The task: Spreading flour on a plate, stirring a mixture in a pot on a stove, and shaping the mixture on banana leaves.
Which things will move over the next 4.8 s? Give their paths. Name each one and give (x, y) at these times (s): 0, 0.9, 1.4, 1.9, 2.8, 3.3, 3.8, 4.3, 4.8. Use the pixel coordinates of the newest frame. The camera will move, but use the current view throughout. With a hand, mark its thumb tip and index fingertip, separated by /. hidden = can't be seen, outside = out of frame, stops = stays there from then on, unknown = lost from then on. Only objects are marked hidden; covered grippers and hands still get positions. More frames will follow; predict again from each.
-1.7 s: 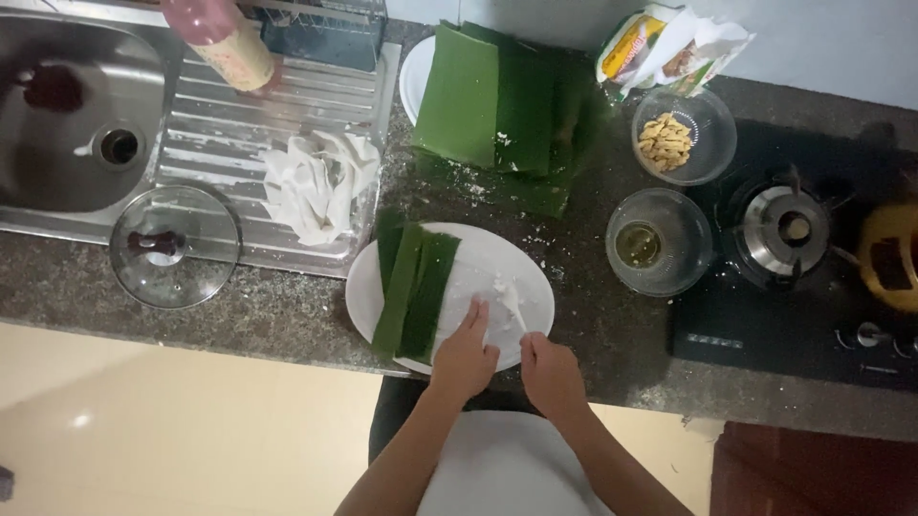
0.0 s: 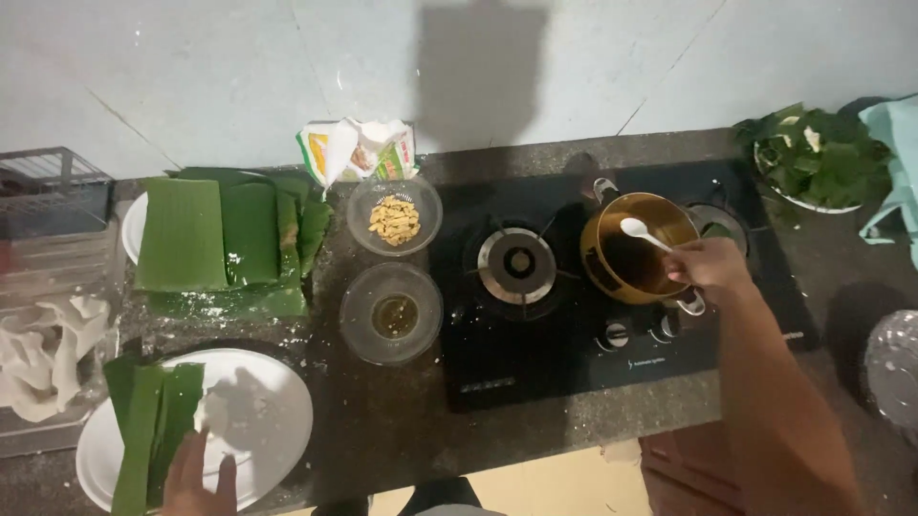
white plastic spoon: (653, 239) (626, 240) (638, 240) (586, 269) (208, 420) (194, 428) (220, 423) (410, 344) (652, 256)
right hand: (665, 256)/(664, 258) (637, 243)/(652, 242) (666, 251)/(661, 252) (613, 292)/(609, 295) (227, 427)/(238, 422) (221, 444)/(222, 430) (237, 436)/(244, 423) (435, 380)/(432, 380) (671, 274)/(665, 277)

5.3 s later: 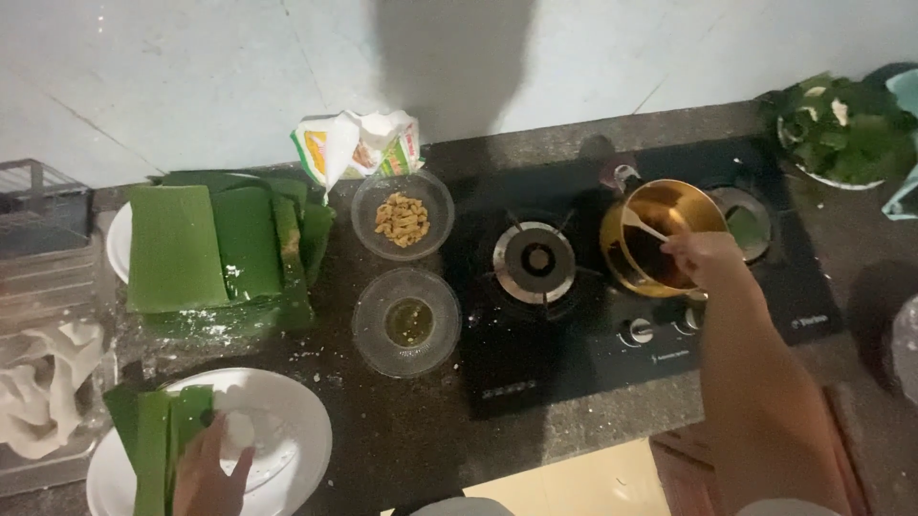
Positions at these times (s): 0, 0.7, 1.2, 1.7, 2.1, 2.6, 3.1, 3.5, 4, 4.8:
white plastic spoon: (650, 231) (544, 311) (190, 510) outside outside (256, 410) (240, 370) (307, 444) (350, 427) (312, 455)
left hand: (249, 451)/(221, 414) (177, 496)/(157, 470) outside outside outside (203, 489)/(183, 459) (238, 451)/(222, 409) (242, 449)/(227, 410) (240, 450)/(225, 428) (240, 447)/(234, 421)
right hand: (670, 244)/(669, 244) (584, 333)/(578, 337) (248, 491)/(252, 491) (212, 509)/(205, 497) outside (305, 423)/(310, 412) (288, 373)/(292, 368) (349, 440)/(352, 432) (385, 446)/(389, 434) (351, 447)/(358, 435)

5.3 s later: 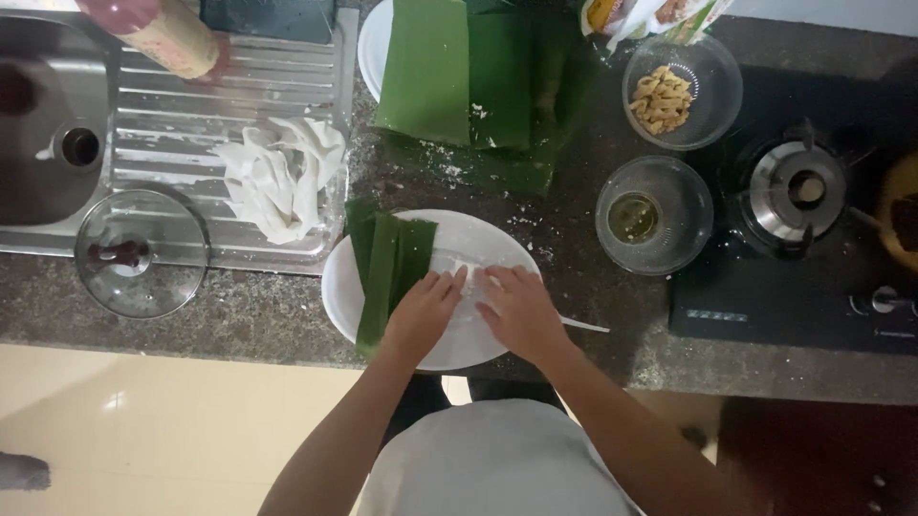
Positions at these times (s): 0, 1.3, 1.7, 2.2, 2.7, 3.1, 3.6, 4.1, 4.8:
lump of white dough: (469, 280) (455, 272) (474, 272) (469, 281) (463, 272) (451, 281) (459, 281) (444, 285) (452, 300)
left hand: (459, 297)/(461, 283) (426, 304)/(424, 278) (440, 307)/(434, 275) (444, 311)/(440, 273) (458, 317)/(433, 271) (458, 324)/(416, 267) (456, 325)/(415, 267) (455, 326)/(409, 265) (458, 323)/(403, 260)
right hand: (481, 302)/(476, 279) (447, 276)/(458, 271) (482, 283)/(480, 268) (477, 296)/(467, 276) (467, 280)/(460, 264) (458, 298)/(443, 276) (457, 277)/(450, 263) (447, 312)/(431, 266) (456, 316)/(439, 304)

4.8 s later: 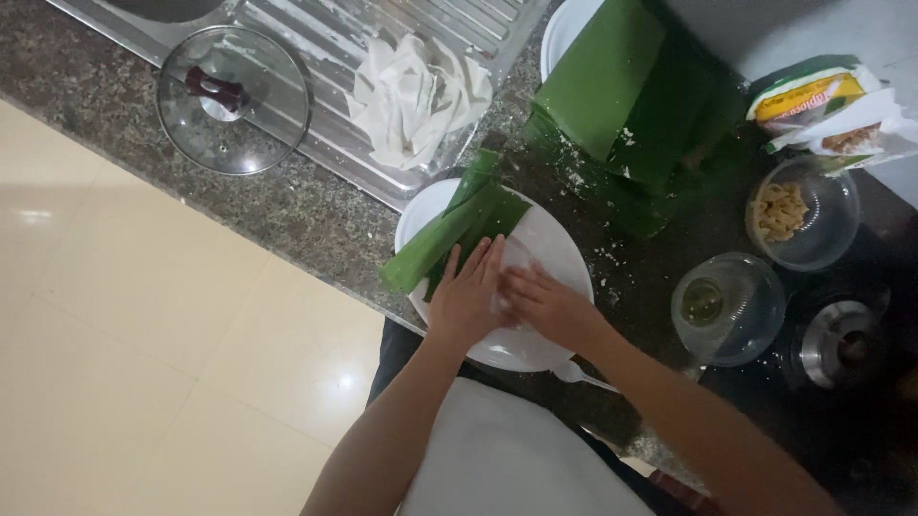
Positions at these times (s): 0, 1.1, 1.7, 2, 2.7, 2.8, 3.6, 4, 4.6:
lump of white dough: (512, 297) (526, 313) (559, 309) (553, 305) (554, 333) (561, 335) (546, 315) (507, 293) (508, 281)
left hand: (521, 323)/(502, 240) (506, 307)/(504, 242) (564, 311)/(565, 256) (561, 336)/(558, 276) (567, 347)/(576, 294) (568, 327)/(565, 271) (571, 280)/(582, 279) (524, 248)/(517, 291) (531, 276)/(516, 281)
right hand: (514, 314)/(503, 295) (534, 327)/(519, 304) (578, 283)/(560, 272) (598, 284)/(549, 270) (595, 297)/(555, 302) (605, 295)/(566, 316) (575, 282)/(592, 277) (603, 300)/(609, 285) (543, 329)/(553, 296)

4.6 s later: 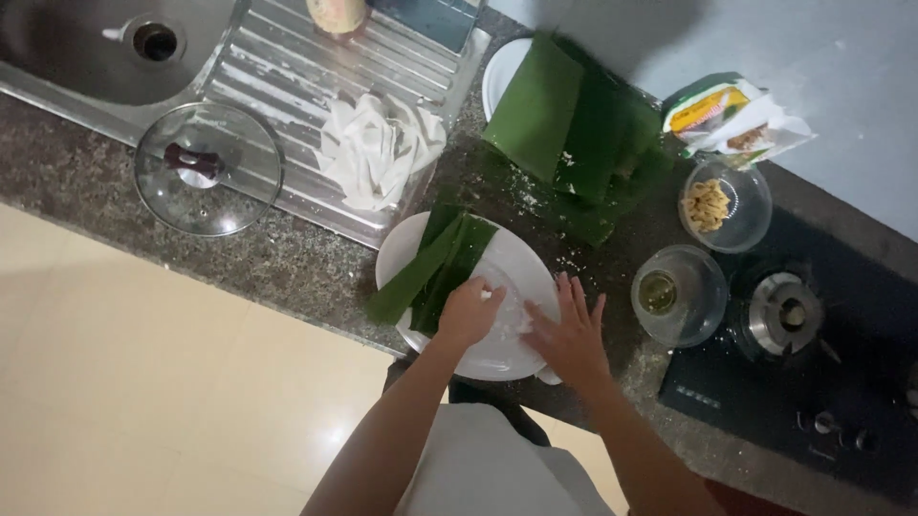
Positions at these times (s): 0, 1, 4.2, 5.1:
left hand: (504, 287)/(492, 294) (502, 285)/(490, 296) (509, 266)/(501, 231) (553, 289)/(550, 262)
right hand: (523, 335)/(527, 304) (517, 308)/(517, 298) (587, 277)/(599, 248) (584, 286)/(550, 299)

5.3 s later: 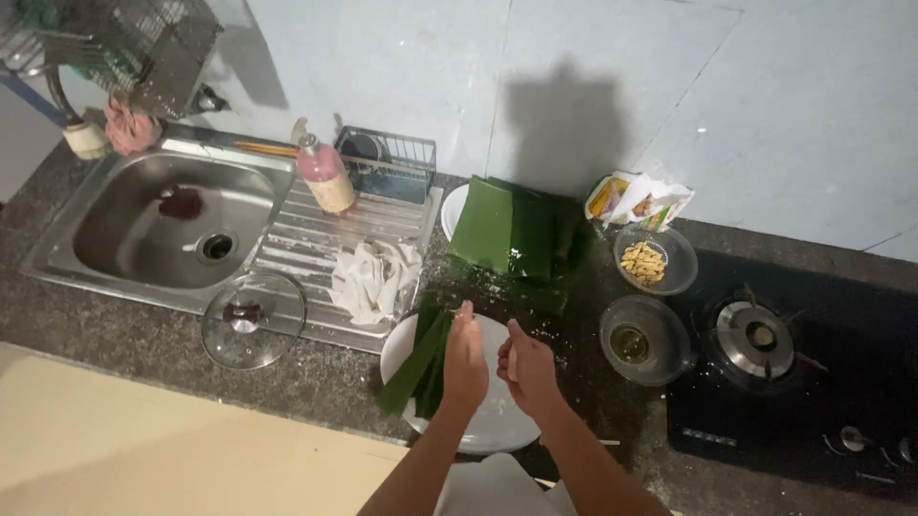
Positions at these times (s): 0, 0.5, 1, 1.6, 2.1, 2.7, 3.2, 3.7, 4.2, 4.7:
lump of white dough: (512, 364) (488, 368) (482, 356) (506, 363) (526, 368) (502, 360) (483, 354) (514, 369) (494, 406) (524, 371)
left hand: (478, 326)/(475, 305) (473, 319)/(480, 327) (468, 322)/(489, 347) (508, 339)/(508, 336) (503, 332)/(506, 303) (455, 309)/(469, 297) (482, 342)/(481, 326) (480, 396)/(476, 370) (489, 437)/(470, 378) (485, 423)/(470, 378)
right hand: (512, 326)/(502, 353) (485, 345)/(485, 311) (519, 327)/(532, 298) (538, 321)/(483, 324) (535, 328)/(519, 353) (498, 342)/(505, 307) (521, 324)/(525, 304) (506, 379)/(518, 363) (491, 418)/(497, 399) (531, 365)/(526, 365)

